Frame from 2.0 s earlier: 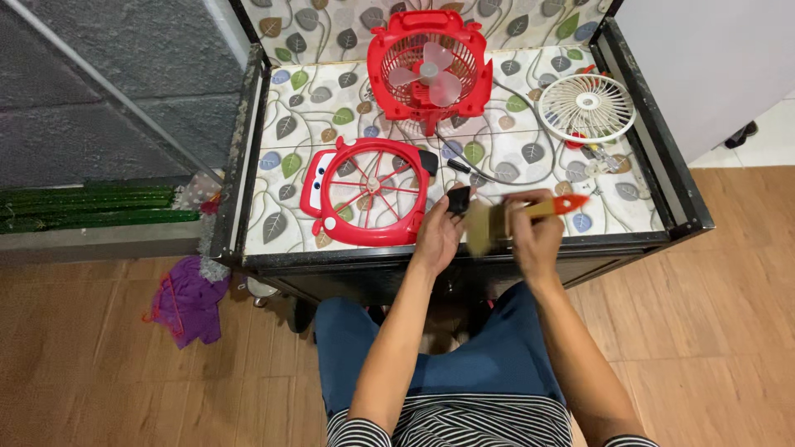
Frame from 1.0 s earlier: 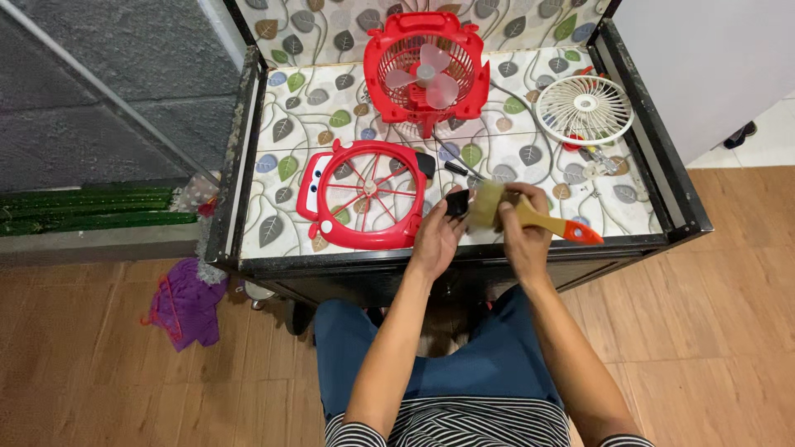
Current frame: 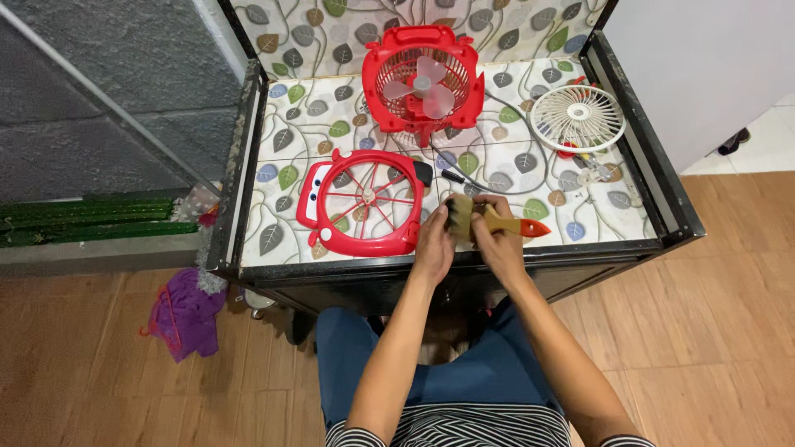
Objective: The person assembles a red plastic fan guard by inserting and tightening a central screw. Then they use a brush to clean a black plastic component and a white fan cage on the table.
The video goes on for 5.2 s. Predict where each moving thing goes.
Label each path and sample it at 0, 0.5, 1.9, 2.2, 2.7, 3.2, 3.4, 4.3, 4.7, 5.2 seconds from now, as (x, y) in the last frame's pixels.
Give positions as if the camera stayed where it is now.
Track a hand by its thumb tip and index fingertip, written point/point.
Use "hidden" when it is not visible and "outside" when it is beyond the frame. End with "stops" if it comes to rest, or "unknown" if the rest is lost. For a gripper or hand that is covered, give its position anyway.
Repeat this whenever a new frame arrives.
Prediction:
paintbrush with orange-tipped wooden handle: (493, 221) (505, 222) (508, 226) (501, 219) (483, 223) (486, 220) (495, 211) (514, 216) (493, 229) (502, 225)
right hand: (475, 219)/(476, 207) (489, 211)/(495, 198) (482, 216)/(482, 207) (477, 212)/(485, 190) (471, 226)/(469, 207) (471, 222)/(469, 200) (475, 216)/(476, 197) (492, 206)/(491, 195) (477, 221)/(474, 211) (481, 217)/(477, 205)

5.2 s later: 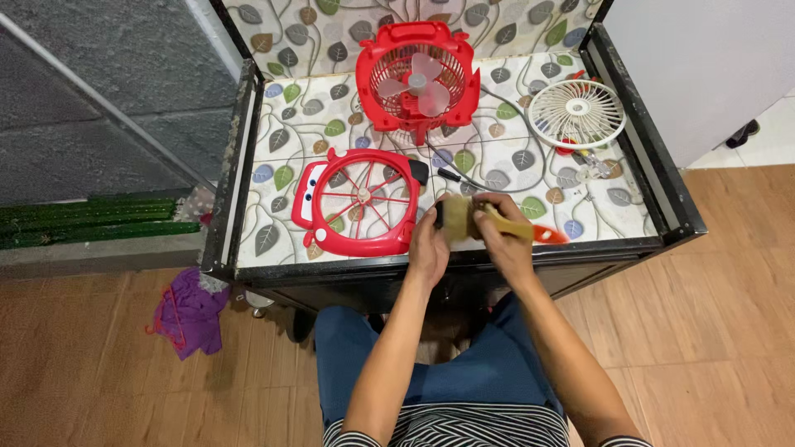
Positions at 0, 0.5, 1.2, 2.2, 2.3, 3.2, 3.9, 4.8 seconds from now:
paintbrush with orange-tipped wooden handle: (498, 223) (483, 229) (525, 228) (520, 232) (527, 226) (514, 233) (536, 211) (533, 230)
small black plastic wheel piece: (441, 214) (448, 207) (473, 207) (461, 201) (462, 206) (459, 209) (473, 209) (463, 205)
left hand: (432, 210)/(449, 197) (433, 211)/(449, 196) (468, 218)/(462, 204) (453, 218)/(457, 209) (453, 219)/(455, 209) (457, 220)/(454, 209) (464, 225)/(462, 213) (456, 219)/(457, 211)
right hand: (476, 215)/(473, 203) (469, 227)/(472, 209) (498, 214)/(498, 198) (499, 225)/(501, 199) (503, 221)/(505, 197) (498, 226)/(497, 204) (510, 207)/(511, 190) (505, 220)/(502, 204)

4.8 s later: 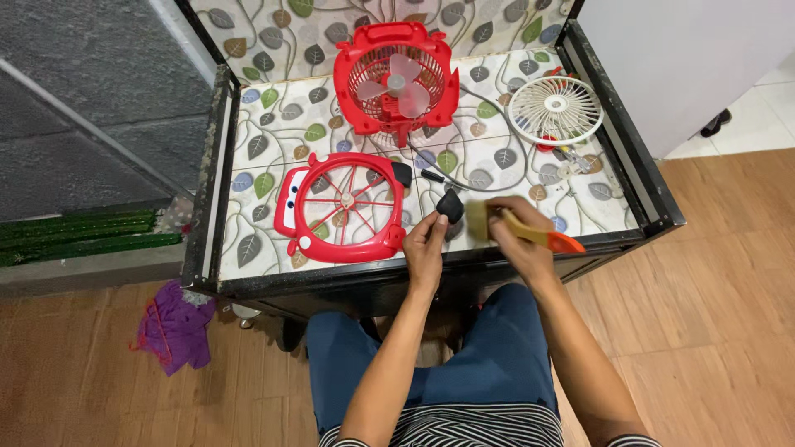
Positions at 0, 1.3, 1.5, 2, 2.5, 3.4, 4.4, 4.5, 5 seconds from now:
paintbrush with orange-tipped wooden handle: (519, 230) (492, 191) stops
small black plastic wheel piece: (450, 206) (423, 241) (426, 241) (430, 243) (399, 235) (397, 238) (337, 225) (333, 227) (286, 222)
red car-shaped fan guard: (347, 201) (347, 201) (347, 201) (347, 201) (350, 201) (348, 200) (312, 175) (311, 175) (295, 166)
left hand: (443, 220)/(444, 212) (410, 253)/(417, 251) (414, 257)/(420, 253) (431, 266)/(431, 253) (378, 247)/(375, 229) (384, 240)/(376, 230) (343, 233)/(326, 212) (339, 234)/(323, 213) (295, 235)/(285, 211)
right hand: (491, 220)/(488, 204) (510, 228)/(500, 190) (506, 221)/(498, 197) (429, 252)/(432, 231) (397, 249)/(400, 228) (396, 245)/(395, 234) (419, 226)/(415, 223) (419, 226)/(415, 224) (423, 231)/(421, 228)

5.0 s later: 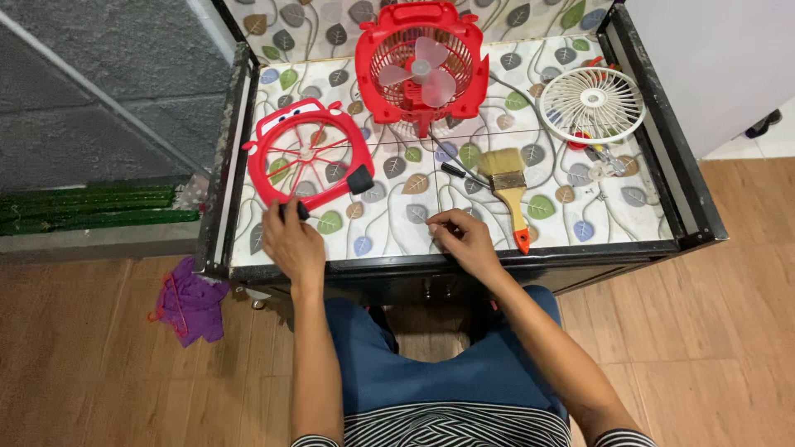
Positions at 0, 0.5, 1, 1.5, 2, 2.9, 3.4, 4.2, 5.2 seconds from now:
paintbrush with orange-tipped wooden handle: (508, 192) (508, 192) (508, 192) (508, 192) (508, 192) (508, 192) (508, 192) (508, 193) (521, 218)
round white fan cage: (591, 104) (591, 104) (579, 105) (582, 102) (559, 81) (402, 200) (418, 206) stops
black plug with gray cord: (452, 170) (452, 170) (452, 170) (452, 170) (452, 170) (492, 142) (514, 127) stops
left hand: (303, 225)/(293, 200) (423, 221)/(422, 204) (440, 221)/(436, 207) (441, 222)/(437, 208) (420, 208)/(418, 195) (360, 212)/(361, 198) (379, 207)/(382, 193) (382, 221)/(380, 195) (400, 212)/(387, 193)
right hand: (434, 228)/(432, 225) (576, 119)/(583, 109) (563, 155)/(577, 103) (567, 155)/(590, 102) (537, 154)/(567, 88) (455, 183)/(451, 169) (525, 135)/(523, 124) (509, 216)/(513, 189) (517, 214)/(526, 203)

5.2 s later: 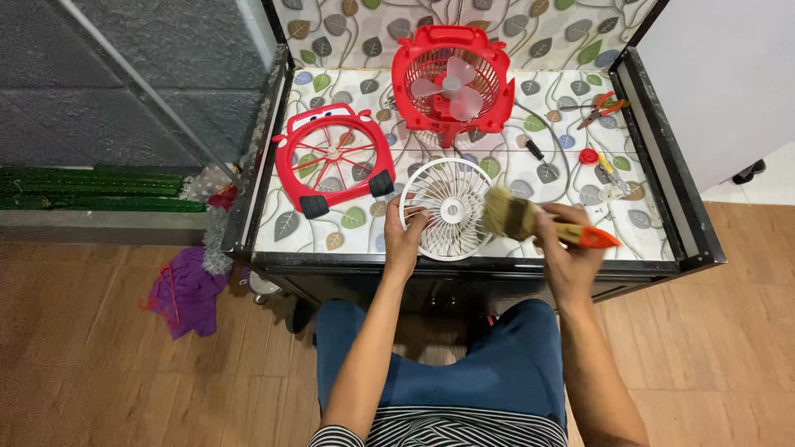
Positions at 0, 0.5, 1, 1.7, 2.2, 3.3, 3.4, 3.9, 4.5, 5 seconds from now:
paintbrush with orange-tipped wooden handle: (544, 226) (499, 219) (505, 200) (512, 207) (495, 214) (514, 209) (508, 214) (522, 216) (490, 213) (506, 206)
left hand: (425, 214)/(413, 195) (425, 214)/(412, 192) (424, 214)/(412, 194) (421, 213)/(409, 192) (419, 214)/(408, 192) (409, 212)/(405, 194) (411, 211)/(407, 192) (407, 212)/(404, 192) (410, 216)/(403, 192) (412, 217)/(406, 193)
right hand: (543, 220)/(551, 211) (473, 219)/(474, 197) (487, 194)/(496, 180) (488, 199)/(492, 188) (479, 209)/(478, 197) (496, 200)/(498, 188) (488, 205)/(490, 190) (490, 205)/(490, 197) (470, 216)/(470, 205) (485, 207)/(480, 201)

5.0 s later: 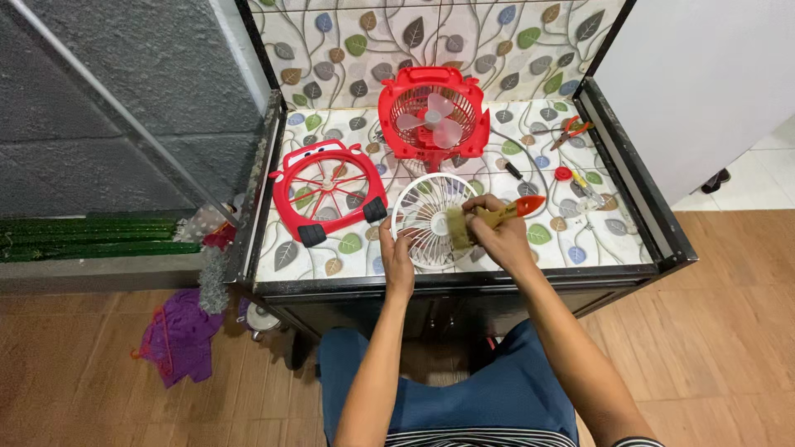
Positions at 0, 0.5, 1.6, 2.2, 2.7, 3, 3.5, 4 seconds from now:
paintbrush with orange-tipped wooden handle: (491, 219) (495, 227) (488, 223) (474, 228) (482, 226) (439, 206) (454, 188) (432, 198)
right hand: (473, 222)/(467, 217) (472, 225)/(467, 218) (468, 221)/(464, 214) (455, 225)/(451, 217) (458, 223)/(453, 217) (425, 201)/(419, 196) (435, 183)/(430, 180) (420, 196)/(417, 192)

